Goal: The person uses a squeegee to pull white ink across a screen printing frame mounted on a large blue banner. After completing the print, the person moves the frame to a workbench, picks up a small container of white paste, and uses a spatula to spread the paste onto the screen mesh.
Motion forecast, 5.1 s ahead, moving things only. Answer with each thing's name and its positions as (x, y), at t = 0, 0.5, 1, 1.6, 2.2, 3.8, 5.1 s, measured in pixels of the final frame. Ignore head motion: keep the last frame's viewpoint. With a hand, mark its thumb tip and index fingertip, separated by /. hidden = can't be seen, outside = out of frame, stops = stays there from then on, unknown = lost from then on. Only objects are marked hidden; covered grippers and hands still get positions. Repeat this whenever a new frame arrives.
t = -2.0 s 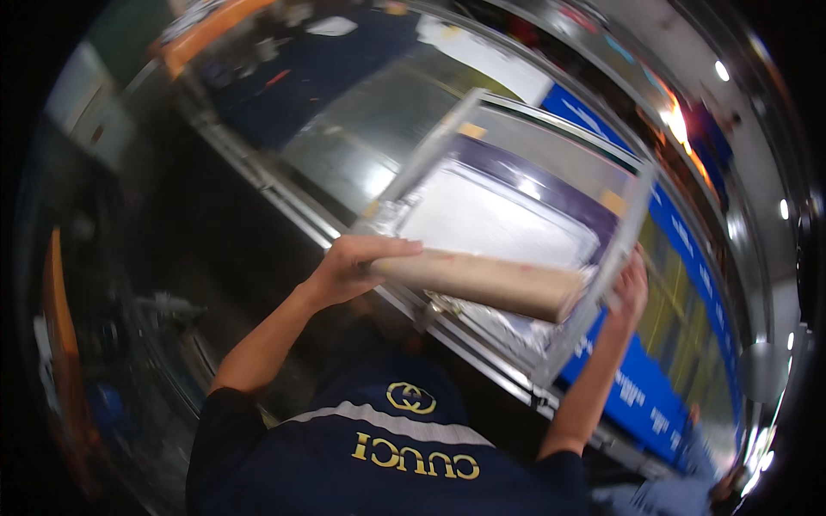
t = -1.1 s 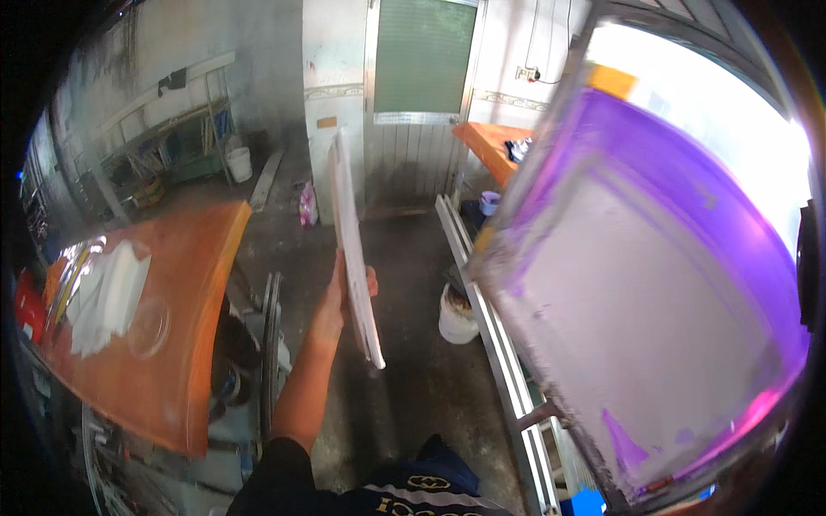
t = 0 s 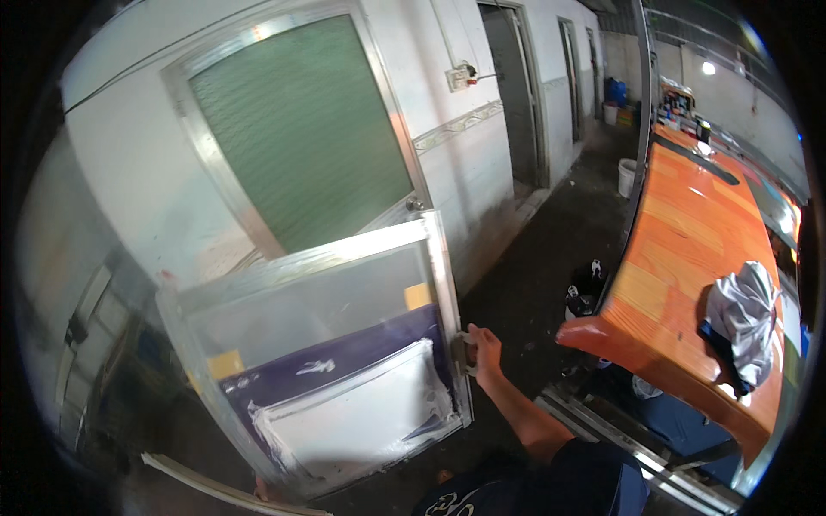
aluminium screen printing frame: (329, 361) (428, 329) (479, 335) (491, 341) (469, 295) (545, 281) (520, 302)
wooden squeegee: (232, 497) (253, 360) (310, 336) (328, 301) (342, 306) (489, 208) (493, 223)
left hand: (250, 473)/(270, 460) (265, 354)/(287, 351) (293, 341)/(312, 340) (305, 297)/(345, 307) (326, 307)/(345, 310) (486, 188)/(485, 213) (444, 160)/(442, 164)
right hand: (471, 324)/(474, 337) (549, 386)/(540, 403) (568, 438)/(553, 451) (550, 486)/(534, 490) (580, 359)/(570, 368) (595, 301)/(602, 310) (439, 59)/(440, 58)

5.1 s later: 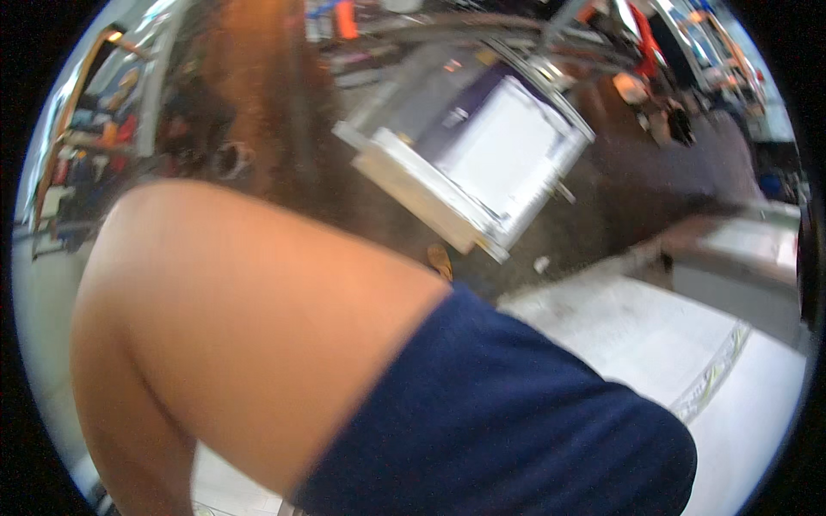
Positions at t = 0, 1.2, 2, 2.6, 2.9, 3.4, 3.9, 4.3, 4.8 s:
blue-handled spatula: hidden outside outside (271, 281) (286, 351) (455, 283) (510, 294) (557, 251) (609, 79)
small tub of white paste: outside outside outside outside (347, 13) (418, 80) (493, 131) (473, 108) (491, 116)
left hand: (306, 370)/(309, 372) (208, 232)/(208, 239) (333, 12)/outside (347, 16)/(338, 0) (349, 40)/(349, 28) (401, 60)/(435, 76) (464, 108)/(492, 126) (418, 99)/(447, 94) (429, 155)/(436, 121)
right hand: (193, 514)/(183, 511) (298, 11)/(307, 15) (285, 29)/(285, 32) (228, 309)/(227, 310) (271, 344)/(267, 341) (427, 284)/(427, 285) (486, 298)/(486, 298) (541, 268)/(545, 267) (599, 104)/(597, 100)

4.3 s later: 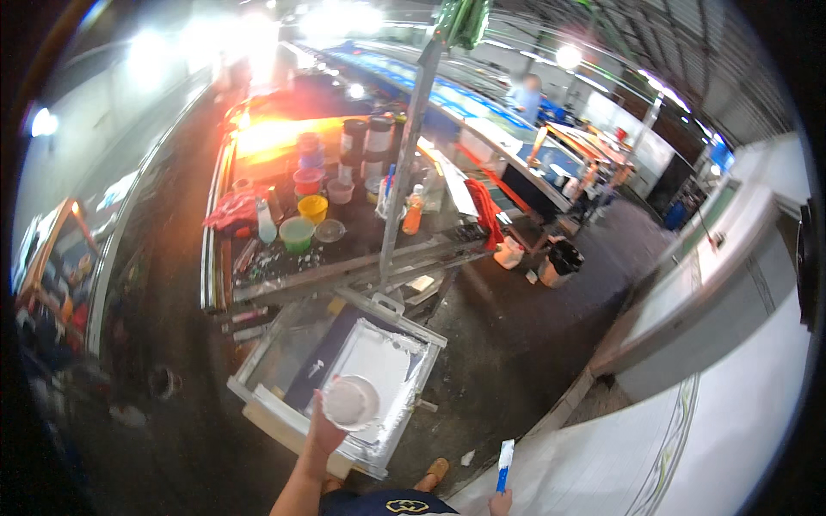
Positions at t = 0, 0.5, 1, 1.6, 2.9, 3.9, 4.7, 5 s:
blue-handled spatula: (503, 471) (500, 301) (378, 278) (336, 299) (424, 341) (387, 398) (386, 366) (329, 377)
small tub of white paste: (350, 402) (347, 416) (338, 417) (457, 454) (441, 441) (387, 474) (320, 473) outside
left hand: (315, 390)/(343, 379) (321, 443)/(330, 411) (305, 446)/(308, 412) (463, 437)/(448, 474) (452, 472)/(426, 464) (371, 496)/(369, 475) (316, 503)/(301, 479) outside
right hand: (494, 489)/(500, 486) (500, 328)/(499, 324) (416, 272)/(409, 263) (323, 276)/(321, 274) (433, 318)/(429, 317) (406, 372)/(398, 371) (432, 333)/(411, 335) (349, 359)/(339, 358)

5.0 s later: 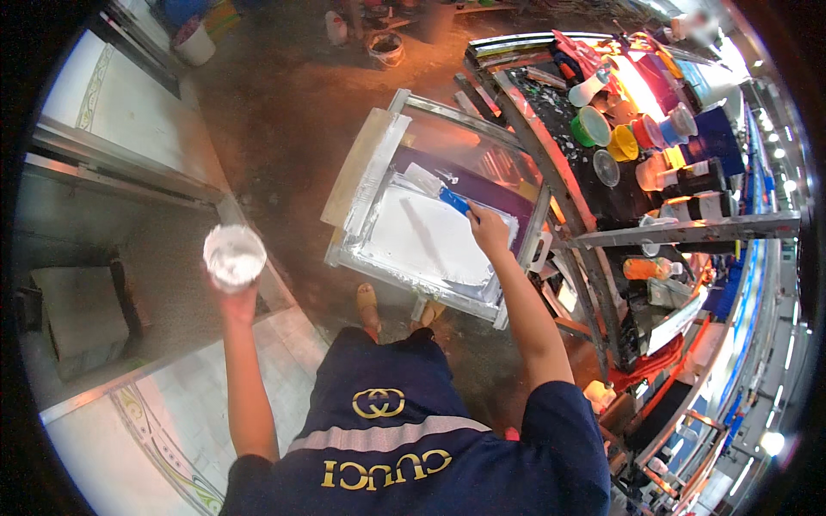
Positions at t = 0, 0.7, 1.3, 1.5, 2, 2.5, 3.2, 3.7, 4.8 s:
blue-handled spatula: (443, 193) (406, 217) (388, 257) (407, 269) (509, 258) (557, 287) (503, 315) (431, 289) (489, 296)
small tub of white paste: (235, 257) (237, 293) (237, 256) (258, 244) (430, 242) (458, 244) (472, 259) (416, 244) (287, 286)
left hand: (201, 264)/(220, 242) (215, 299)/(223, 277) (210, 259)/(226, 239) (222, 243)/(247, 224) (393, 236)/(420, 215) (430, 238)/(454, 221) (439, 238)/(460, 218) (384, 237)/(411, 221) (266, 285)/(273, 265)
right hand: (469, 214)/(468, 202) (431, 231)/(425, 221) (413, 267)/(405, 258) (432, 274)/(424, 267) (548, 295)/(540, 274) (605, 314)/(587, 300) (541, 334)/(519, 339) (477, 329)/(468, 305) (516, 308)/(515, 300)

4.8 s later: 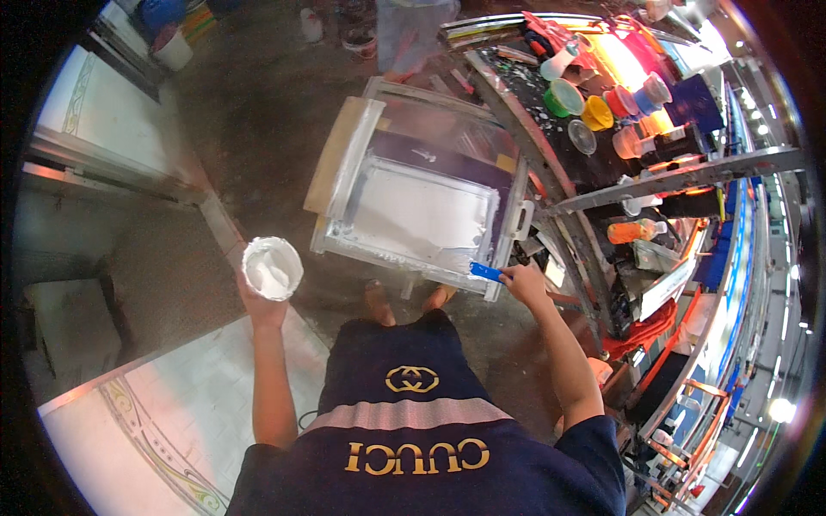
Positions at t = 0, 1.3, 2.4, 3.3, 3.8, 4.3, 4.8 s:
blue-handled spatula: (474, 268) (388, 261) (441, 224) (446, 284) (536, 283) (599, 310) (532, 259)
small tub of white paste: (271, 268) (360, 226) (394, 234) (436, 255) (471, 263) (529, 295) (510, 307)
left hand: (250, 268)/(256, 248) (329, 219)/(358, 205) (360, 213)/(390, 204) (413, 225)/(442, 225) (455, 233)/(485, 239) (526, 268)/(544, 277) (507, 280)/(527, 285)
right hand: (502, 278)/(501, 271) (445, 306)/(424, 276) (479, 235)/(496, 221) (484, 318)/(493, 313) (578, 316)/(582, 309) (617, 298)/(621, 299) (625, 223)/(642, 227)

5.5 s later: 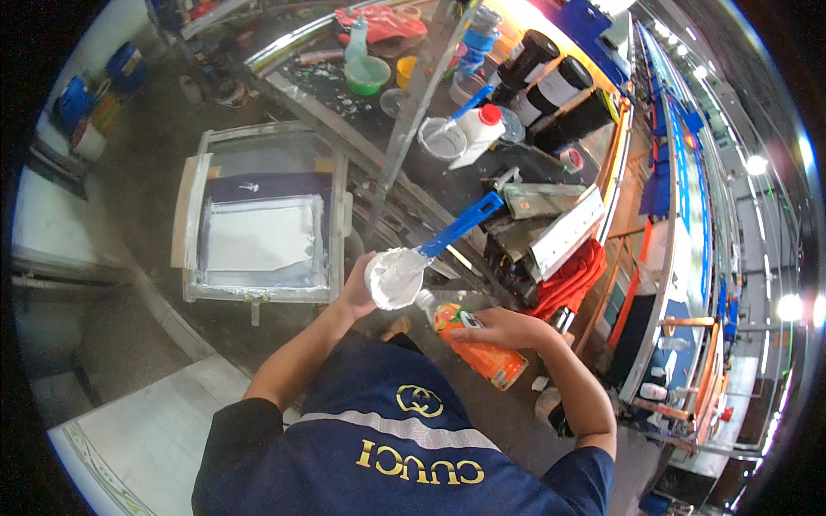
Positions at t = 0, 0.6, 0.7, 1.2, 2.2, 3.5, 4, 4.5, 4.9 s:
blue-handled spatula: (439, 241) (464, 248) (463, 247) (453, 222) (441, 313) (557, 407) (544, 413) (525, 430) (512, 432)
small tub of white paste: (394, 279) (415, 282) (415, 281) (417, 272) (385, 307) (489, 365) (484, 367) (468, 355) (457, 348)
orange plastic bottle: (475, 341) (490, 366) (491, 364) (493, 327) (483, 177) stops
left hand: (377, 253)/(407, 255) (397, 256)/(427, 263) (397, 255)/(427, 262) (398, 253)/(425, 248) (367, 284)/(394, 281) (476, 350)/(499, 350) (470, 346)/(497, 347) (456, 341)/(480, 341) (445, 332)/(471, 332)
right hand: (457, 333)/(475, 334) (474, 338)/(489, 361) (475, 338)/(489, 361) (484, 327)/(487, 316) (493, 279)/(449, 278) (628, 382)/(596, 381) (604, 410)/(568, 395) (568, 420)/(533, 411) (560, 418)/(527, 412)

